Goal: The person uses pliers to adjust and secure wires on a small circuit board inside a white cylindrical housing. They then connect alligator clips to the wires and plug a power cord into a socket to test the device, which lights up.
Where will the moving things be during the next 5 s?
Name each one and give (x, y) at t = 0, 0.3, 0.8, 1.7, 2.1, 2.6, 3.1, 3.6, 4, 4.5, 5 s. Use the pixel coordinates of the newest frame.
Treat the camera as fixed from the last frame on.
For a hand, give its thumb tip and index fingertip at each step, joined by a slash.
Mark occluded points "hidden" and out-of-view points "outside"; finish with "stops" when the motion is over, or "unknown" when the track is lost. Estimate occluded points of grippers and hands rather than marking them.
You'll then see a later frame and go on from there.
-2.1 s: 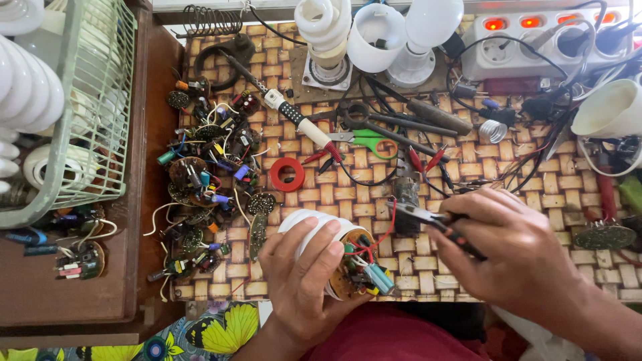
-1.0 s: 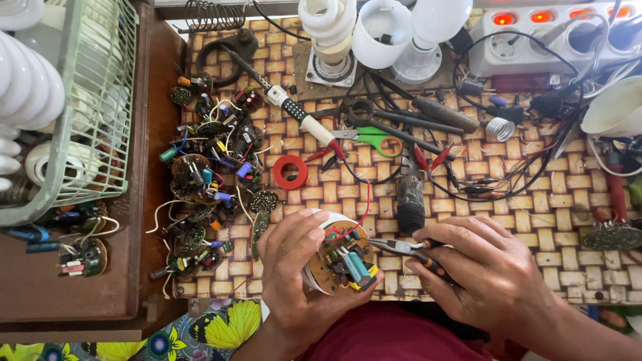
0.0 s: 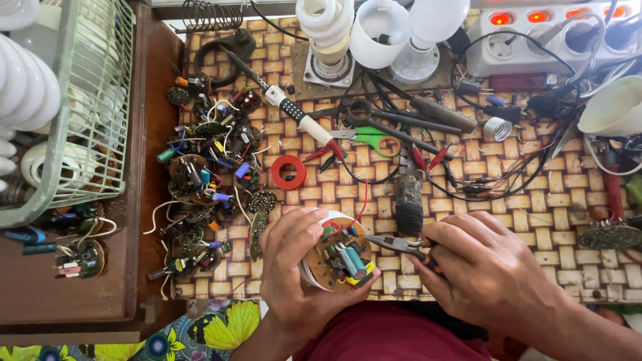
white spiral bulb with exposed circuit board: (334, 255) (334, 253) (331, 252) (349, 279) (352, 262) (391, 247) (425, 206) (460, 147) (432, 135) (429, 138) (412, 124)
black-handled needle-nose pliers: (410, 248) (411, 247) (412, 243) (422, 262) (434, 215) (422, 219) (427, 216) (422, 212) (420, 211) (424, 218) (424, 218)
left hand: (378, 272)/(317, 232) (376, 273)/(319, 227) (373, 274)/(325, 217) (354, 303)/(368, 239) (365, 283)/(353, 213) (417, 253)/(389, 191) (461, 195)/(427, 141) (506, 129)/(459, 81) (462, 119)/(426, 81) (461, 122)/(423, 82) (445, 106)/(405, 69)
right hand: (410, 258)/(439, 264) (416, 260)/(447, 266) (424, 256)/(450, 253) (447, 274)/(449, 247) (444, 235)/(453, 232) (434, 243)/(444, 238) (434, 245)/(449, 233) (428, 238)/(447, 224) (440, 214)/(458, 220) (491, 187)/(489, 171) (445, 183)/(463, 175)

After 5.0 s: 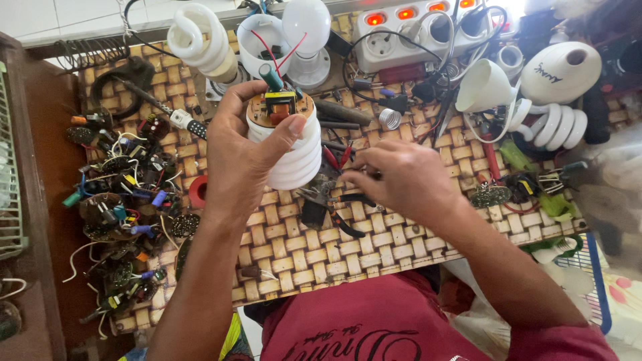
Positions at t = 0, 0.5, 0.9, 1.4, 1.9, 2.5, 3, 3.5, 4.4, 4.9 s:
white spiral bulb with exposed circuit board: (284, 137) (283, 127) (295, 129) (310, 137) (312, 152) (316, 158) (319, 160) (320, 156) stops
red alligator clip: (331, 158) (324, 168) (390, 95) (372, 70) (375, 86) (375, 104) (376, 105) (376, 102) (380, 94) (377, 92)
red alligator clip: (345, 156) (336, 162) (402, 92) (394, 65) (400, 79) (396, 92) (397, 91) (398, 87) (399, 82) (397, 79)
left hand: (301, 121)/(271, 87) (322, 138)/(272, 87) (337, 149)/(290, 92) (339, 164)/(309, 98) (326, 172)/(316, 111) (311, 164)/(323, 113) (321, 172)/(324, 118) (320, 166)/(324, 113) (324, 161)/(321, 116) (326, 168)/(318, 115)
right hand: (342, 178)/(358, 168) (340, 183)/(346, 179) (384, 112)/(361, 104) (382, 77)/(372, 68) (383, 93)/(370, 87) (386, 108)/(375, 102) (390, 106)/(382, 101) (388, 104)/(378, 102) (392, 95)/(375, 103) (388, 92)/(368, 96)

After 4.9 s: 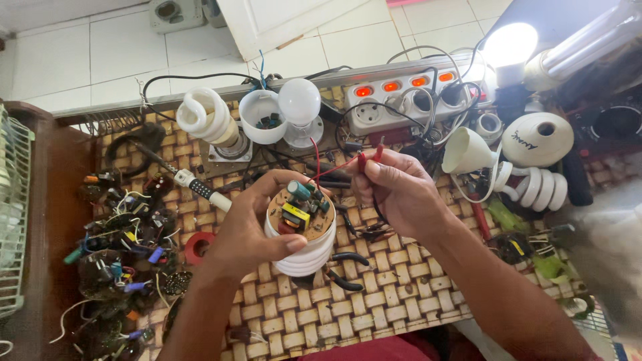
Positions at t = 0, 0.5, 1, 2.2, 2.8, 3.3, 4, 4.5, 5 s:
white spiral bulb with exposed circuit board: (301, 226) (296, 212) (297, 213) (309, 216) (308, 215) (312, 217) (318, 229) (297, 206) (292, 207)
red alligator clip: (362, 162) (360, 174) (350, 185) (350, 185) (348, 184) (360, 186) (365, 191) (360, 182) (358, 181)
red alligator clip: (378, 153) hidden hidden hidden hidden (375, 157) (372, 167) (366, 162) (360, 161)
left hand: (308, 241)/(305, 187) (315, 237)/(304, 182) (321, 248)/(301, 178) (333, 238)/(326, 191) (333, 239)/(324, 188) (335, 247)/(327, 186) (356, 256)/(335, 195) (338, 217)/(308, 176) (336, 212)/(315, 182)
right hand: (370, 166)/(352, 168) (358, 177)/(348, 167) (343, 193)/(336, 184) (343, 189)/(336, 186) (339, 191)/(334, 184) (365, 168)/(340, 149) (374, 172)/(373, 159) (370, 164)/(367, 155) (364, 161)/(359, 155)

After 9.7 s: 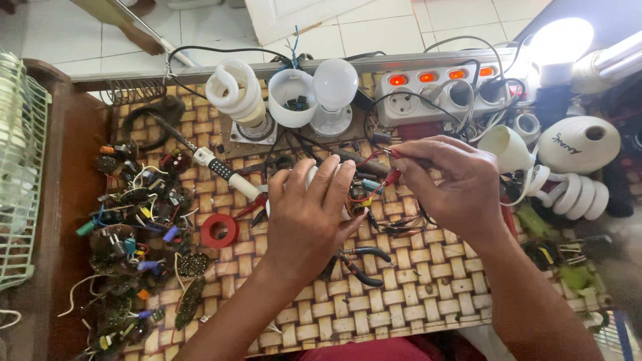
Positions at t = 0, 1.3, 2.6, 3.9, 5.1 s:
white spiral bulb with exposed circuit board: (317, 192) (324, 207) (320, 210) stops
red alligator clip: (392, 178) (382, 189) stops
red alligator clip: (395, 153) (384, 162) (378, 164) stops
left hand: (366, 205)/(348, 165) (382, 250)/(361, 177) (366, 161)/(370, 160) (369, 173)/(368, 169) (367, 173)/(367, 168)
right hand: (398, 159)/(395, 151) (378, 171)/(381, 166) (369, 171)/(374, 157) (378, 167)/(378, 165) (378, 168)/(378, 165)

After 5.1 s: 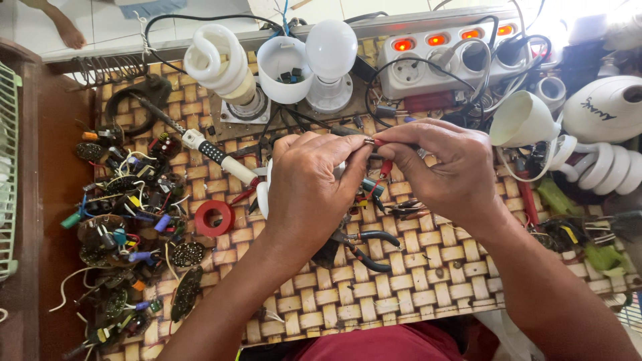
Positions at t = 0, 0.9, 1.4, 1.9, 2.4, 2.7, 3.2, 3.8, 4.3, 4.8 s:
white spiral bulb with exposed circuit board: (316, 191) (326, 191) (329, 188) (344, 183) (347, 176) (353, 175) (353, 172) (348, 171) (340, 171) (343, 172)
red alligator clip: (386, 167) (386, 167) (384, 167) (399, 177) (408, 175) (411, 177) (408, 172) (403, 164) (397, 166) (400, 170)
red alligator clip: (379, 142) (384, 137) (389, 143) (409, 149) (420, 148) (423, 150) (419, 146) (412, 138) (407, 141) (409, 145)
black power plug with cord: hidden hidden hidden (474, 132) (459, 127) (459, 124) (456, 123) (454, 121) hidden hidden
left hand: (368, 150)/(369, 143) (383, 188)/(346, 144) (338, 228)/(340, 171) (354, 219)/(352, 145) (362, 210)/(349, 134) (368, 206)/(353, 134) (373, 206)/(350, 130) (370, 205)/(345, 130) (359, 207)/(342, 130) (358, 210)/(341, 131)
right hand: (381, 144)/(381, 140) (383, 146)/(384, 130) (413, 126)/(404, 118) (550, 79)/(534, 76) (463, 116)/(474, 123) (457, 120)/(461, 121) (452, 123)/(459, 108) (451, 124)/(456, 113) (429, 121)/(432, 121) (423, 145)/(413, 144)

